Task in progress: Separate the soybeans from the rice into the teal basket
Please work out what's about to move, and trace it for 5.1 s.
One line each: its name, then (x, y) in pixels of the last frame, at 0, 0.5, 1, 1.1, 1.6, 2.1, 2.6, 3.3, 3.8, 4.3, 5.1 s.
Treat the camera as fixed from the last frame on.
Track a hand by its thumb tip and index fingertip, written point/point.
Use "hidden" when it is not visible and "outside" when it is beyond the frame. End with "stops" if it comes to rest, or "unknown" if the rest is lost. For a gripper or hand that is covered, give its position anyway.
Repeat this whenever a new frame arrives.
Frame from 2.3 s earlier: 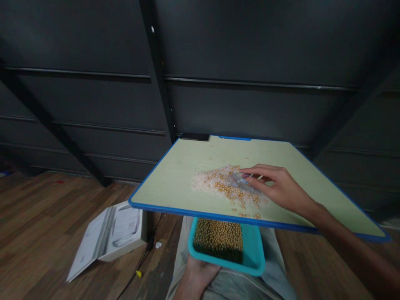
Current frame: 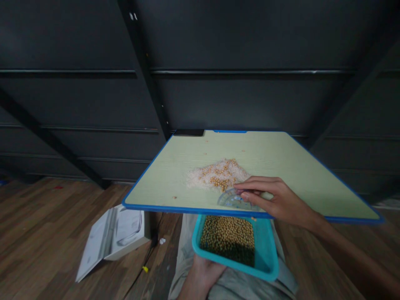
teal plastic basket: hidden (235, 243) (234, 243) (234, 243) (234, 243) (218, 240) (198, 236) (229, 244) (223, 242) (223, 242) (235, 247)
clear plastic protractor: (237, 198) (234, 184) (228, 191) (227, 191) (222, 198) (208, 198) (179, 200) (230, 183) (228, 188) (227, 194) (228, 195)
right hand: (245, 195)/(234, 188) (240, 182)/(228, 177) (235, 187)/(224, 180) (233, 187)/(222, 181) (229, 194)/(218, 188) (215, 195)/(204, 188) (186, 193)/(177, 188) (234, 181)/(226, 176) (232, 184)/(223, 178) (231, 190)/(222, 183) (231, 191)/(222, 186)

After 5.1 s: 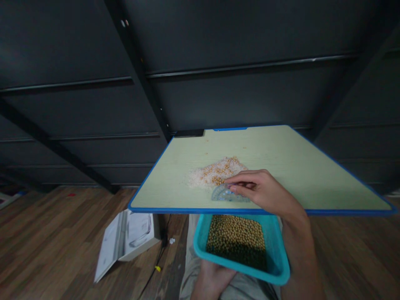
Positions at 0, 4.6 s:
clear plastic protractor: (229, 193) (242, 195)
right hand: (233, 189)/(224, 185) (244, 192)/(235, 186)

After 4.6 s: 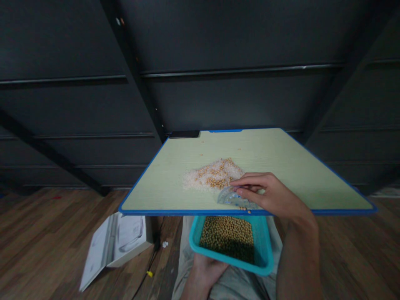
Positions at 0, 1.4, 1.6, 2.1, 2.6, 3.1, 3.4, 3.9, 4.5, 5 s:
clear plastic protractor: (236, 197) (234, 183) (233, 188) (232, 194) (227, 197) (223, 200) (223, 200) (233, 193) (234, 196) (230, 199)
right hand: (238, 193)/(229, 187) (240, 179)/(231, 175) (238, 183)/(229, 180) (235, 189)/(226, 185) (231, 192)/(222, 187) (225, 195)/(217, 190) (228, 195)/(218, 189) (238, 190)/(230, 184) (238, 191)/(230, 186) (234, 196)/(225, 190)

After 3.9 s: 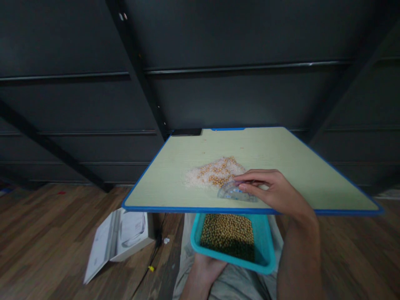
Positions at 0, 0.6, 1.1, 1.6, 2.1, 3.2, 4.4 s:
clear plastic protractor: (236, 191) (236, 194) (233, 197) (231, 179) (225, 177) (212, 196) (218, 178)
left hand: (214, 227)/(219, 223) (215, 229)/(220, 221) (215, 227)/(219, 217) (214, 227)/(220, 222) (213, 226)/(218, 223) (207, 225)/(212, 213) (211, 229)/(211, 223)
right hand: (241, 188)/(233, 182) (240, 190)/(232, 184) (237, 194)/(228, 188) (236, 177)/(227, 172) (233, 174)/(223, 170) (218, 190)/(207, 187) (224, 174)/(216, 170)

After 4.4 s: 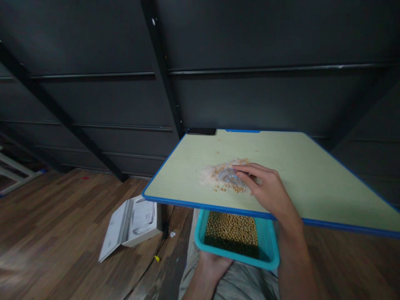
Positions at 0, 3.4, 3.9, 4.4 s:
clear plastic protractor: (233, 178) (241, 182) (239, 186) (238, 190)
right hand: (240, 174)/(232, 169) (246, 177)/(239, 173) (244, 180)/(237, 177) (242, 184)/(234, 180)

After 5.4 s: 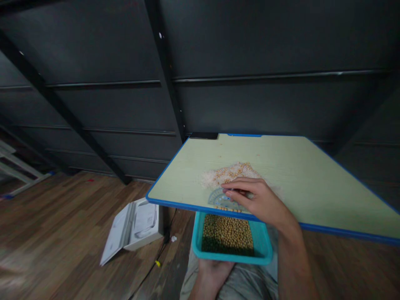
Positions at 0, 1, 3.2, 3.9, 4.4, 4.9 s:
clear plastic protractor: (226, 198) (229, 189) (239, 187) (234, 180) (234, 185) (231, 190)
right hand: (229, 194)/(220, 190) (235, 186)/(225, 182) (244, 183)/(236, 181) (241, 178)/(233, 174) (239, 181)/(230, 177) (236, 184)/(226, 182)

